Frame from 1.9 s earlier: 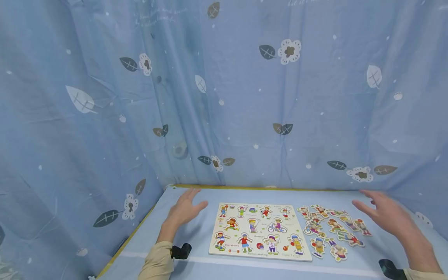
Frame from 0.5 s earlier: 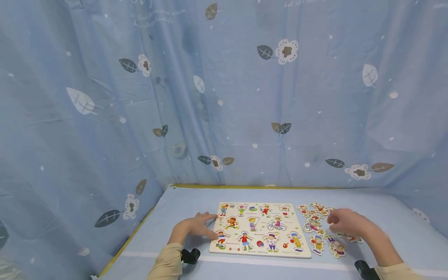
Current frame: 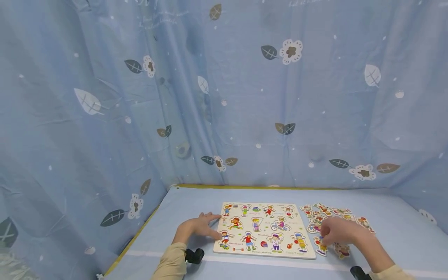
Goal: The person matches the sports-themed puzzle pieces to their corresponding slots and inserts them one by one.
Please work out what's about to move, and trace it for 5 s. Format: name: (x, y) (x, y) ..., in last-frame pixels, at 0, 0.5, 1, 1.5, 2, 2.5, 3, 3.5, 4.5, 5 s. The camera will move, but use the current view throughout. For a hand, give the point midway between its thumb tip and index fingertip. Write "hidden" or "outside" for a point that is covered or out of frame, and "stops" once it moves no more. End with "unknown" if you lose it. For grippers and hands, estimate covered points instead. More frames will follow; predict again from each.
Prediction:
basketball player puzzle piece: (321, 245) (320, 245) (312, 236) (307, 234) (302, 240) stops
right hand: (320, 241) (320, 243) (313, 234) (307, 235) (302, 240) (299, 246) (300, 247) (300, 244) (332, 237) (339, 248)

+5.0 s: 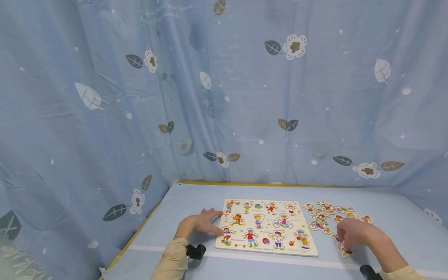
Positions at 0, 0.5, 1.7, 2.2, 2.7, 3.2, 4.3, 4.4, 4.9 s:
purple-capped athlete puzzle piece: (344, 247) (340, 242) (331, 233) (324, 229) (311, 231) (303, 229) (280, 236) stops
right hand: (342, 245) (338, 240) (327, 234) (321, 231) (309, 233) (300, 231) (278, 235) stops

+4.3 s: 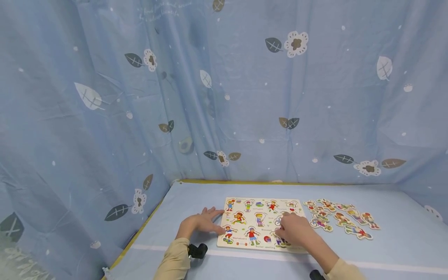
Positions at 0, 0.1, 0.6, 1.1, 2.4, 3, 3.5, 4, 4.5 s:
right hand: (279, 234) (279, 235) (276, 235) (274, 235) (280, 221) (304, 202) (319, 202) (333, 208) (339, 217)

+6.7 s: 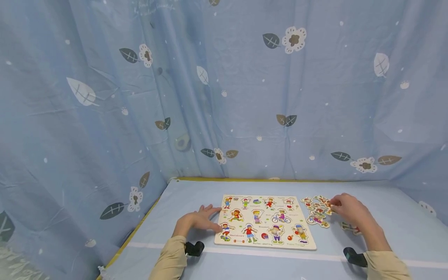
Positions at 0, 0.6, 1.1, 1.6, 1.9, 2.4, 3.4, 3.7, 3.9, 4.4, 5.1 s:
running child puzzle piece: (329, 208) (306, 208) (284, 207) (262, 208) (253, 209) (238, 214) stops
right hand: (330, 208) (305, 208) (283, 206) (261, 208) (251, 208) (238, 212) (235, 217) (234, 217) (233, 217) (233, 216) (235, 214)

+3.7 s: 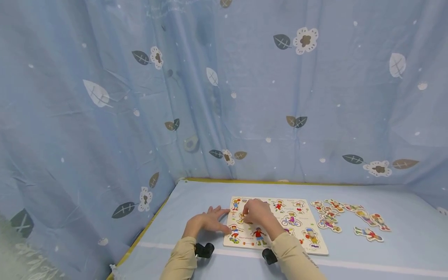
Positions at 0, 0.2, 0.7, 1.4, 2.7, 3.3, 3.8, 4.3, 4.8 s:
right hand: (243, 219) (242, 219) (242, 217) (244, 216) (300, 193) (320, 199) (329, 209) (331, 213) (331, 213)

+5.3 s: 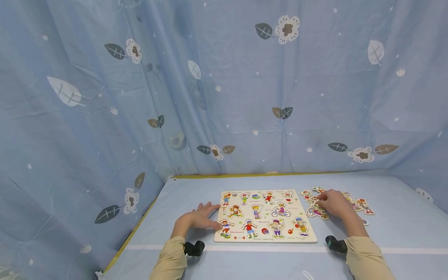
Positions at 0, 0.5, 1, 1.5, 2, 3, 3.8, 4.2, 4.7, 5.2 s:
skateboarder puzzle piece: (317, 201) (318, 201) (318, 201) (318, 199) (316, 197) (304, 195) (289, 195) (279, 198) (269, 207) (261, 213)
right hand: (318, 202) (319, 201) (319, 201) (318, 201) (317, 197) (301, 194) (286, 194) (275, 197) (264, 206) (258, 213)

